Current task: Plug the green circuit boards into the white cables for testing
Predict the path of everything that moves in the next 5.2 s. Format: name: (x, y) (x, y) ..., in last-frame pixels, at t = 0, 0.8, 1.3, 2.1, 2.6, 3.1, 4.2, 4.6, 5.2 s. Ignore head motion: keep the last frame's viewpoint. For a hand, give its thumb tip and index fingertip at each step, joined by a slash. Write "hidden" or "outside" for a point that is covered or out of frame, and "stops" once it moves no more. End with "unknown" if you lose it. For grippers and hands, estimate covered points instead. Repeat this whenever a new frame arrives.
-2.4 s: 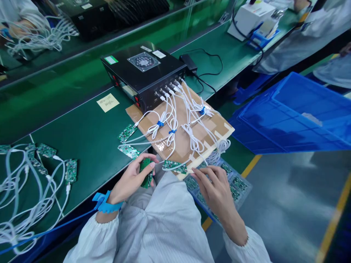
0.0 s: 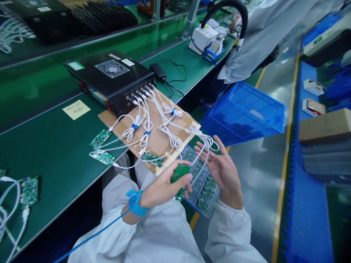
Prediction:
green circuit board: (180, 175) hidden hidden (162, 170) (140, 147) (147, 142) (148, 140) (148, 140) (143, 138)
green circuit board: hidden hidden hidden (155, 191) (149, 153) hidden (141, 146) (139, 144) (135, 143)
white test cable: (206, 146) hidden hidden (189, 151) (183, 135) (179, 138) (183, 143) (184, 144) (176, 158)
grey-white test cable: (202, 165) hidden hidden hidden (194, 147) hidden hidden hidden (184, 140)

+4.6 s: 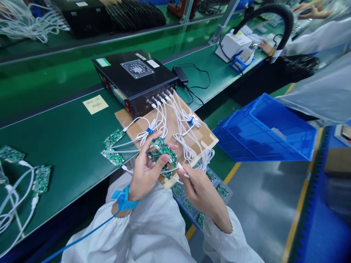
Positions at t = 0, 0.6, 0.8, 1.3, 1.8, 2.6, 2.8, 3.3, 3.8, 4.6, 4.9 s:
green circuit board: (165, 151) (158, 148) (156, 150) (169, 165) (172, 167) (174, 170) (174, 170) (176, 173) (180, 167) (169, 145) (169, 145)
green circuit board: (155, 155) (150, 152) (152, 154) (165, 164) (167, 171) (172, 174) (173, 174) (172, 176) (176, 172) (161, 143) (172, 125)
white test cable: (203, 161) (192, 173) stops
grey-white test cable: hidden (203, 157) (219, 156) (187, 151) (185, 156) (188, 158) (188, 158) (189, 159) (193, 154) hidden hidden
left hand: (171, 155)/(162, 134) (161, 148)/(154, 128) (158, 148)/(154, 129) (175, 152)/(178, 144) (176, 152)/(177, 158) (182, 157)/(179, 164) (184, 156)/(181, 161) (186, 159)/(180, 165) (194, 156)/(185, 162) (169, 137)/(166, 127) (179, 120)/(173, 113)
right hand: (179, 172)/(183, 183) (221, 153)/(206, 158) (230, 142)/(219, 152) (186, 153)/(184, 149) (185, 155)/(184, 155) (185, 156)/(185, 157) (186, 157)/(184, 158) (187, 160)/(188, 160) (191, 157)/(189, 156) (203, 127)/(197, 121) (196, 128)/(190, 125)

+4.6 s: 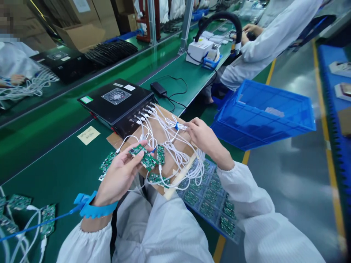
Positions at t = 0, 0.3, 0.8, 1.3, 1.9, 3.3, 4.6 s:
green circuit board: (144, 157) (151, 138) (153, 119) (155, 119) (156, 119) (161, 119) (163, 121)
white cable with blue tie: (177, 127) (177, 125) (171, 124) (170, 123) (171, 123) (176, 122) (178, 121)
left hand: (148, 149)/(148, 141) (154, 132)/(151, 127) (157, 115)/(150, 113) (159, 117)/(152, 113) (158, 117)/(151, 114) (167, 121)/(159, 116) (169, 121)/(167, 123)
right hand: (186, 130)/(180, 126) (181, 132)/(175, 132) (172, 126)/(169, 123) (170, 121)/(165, 121) (172, 123)/(168, 122) (176, 122)/(172, 122) (178, 126)/(171, 124)

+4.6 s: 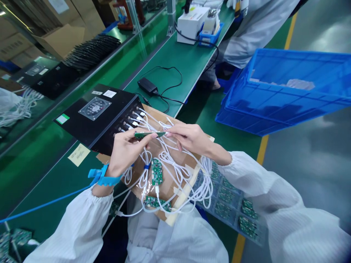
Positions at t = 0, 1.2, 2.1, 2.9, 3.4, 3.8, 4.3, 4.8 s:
green circuit board: (149, 135) (182, 147) (176, 145) (175, 144) (176, 143) (178, 139) (179, 139) (184, 131)
white cable with blue tie: (166, 136) (177, 125) (177, 125) (177, 125) (177, 125) (177, 125) (177, 125) hidden
grey-white test cable: hidden (194, 117) (181, 136) (180, 136) (181, 137) (182, 133) (185, 134) (191, 126)
left hand: (156, 135)/(154, 136) (182, 157)/(189, 152) (183, 149)/(181, 148) (180, 148)/(177, 146) (184, 147)/(181, 145) (185, 144)/(183, 137) (183, 141)/(184, 138) (192, 134)/(188, 127)
right hand: (169, 138)/(162, 135) (201, 108)/(204, 112) (184, 137)/(182, 133) (183, 142)/(182, 135) (187, 140)/(184, 136) (187, 138)/(182, 132) (189, 136)/(186, 137) (190, 140)/(183, 128)

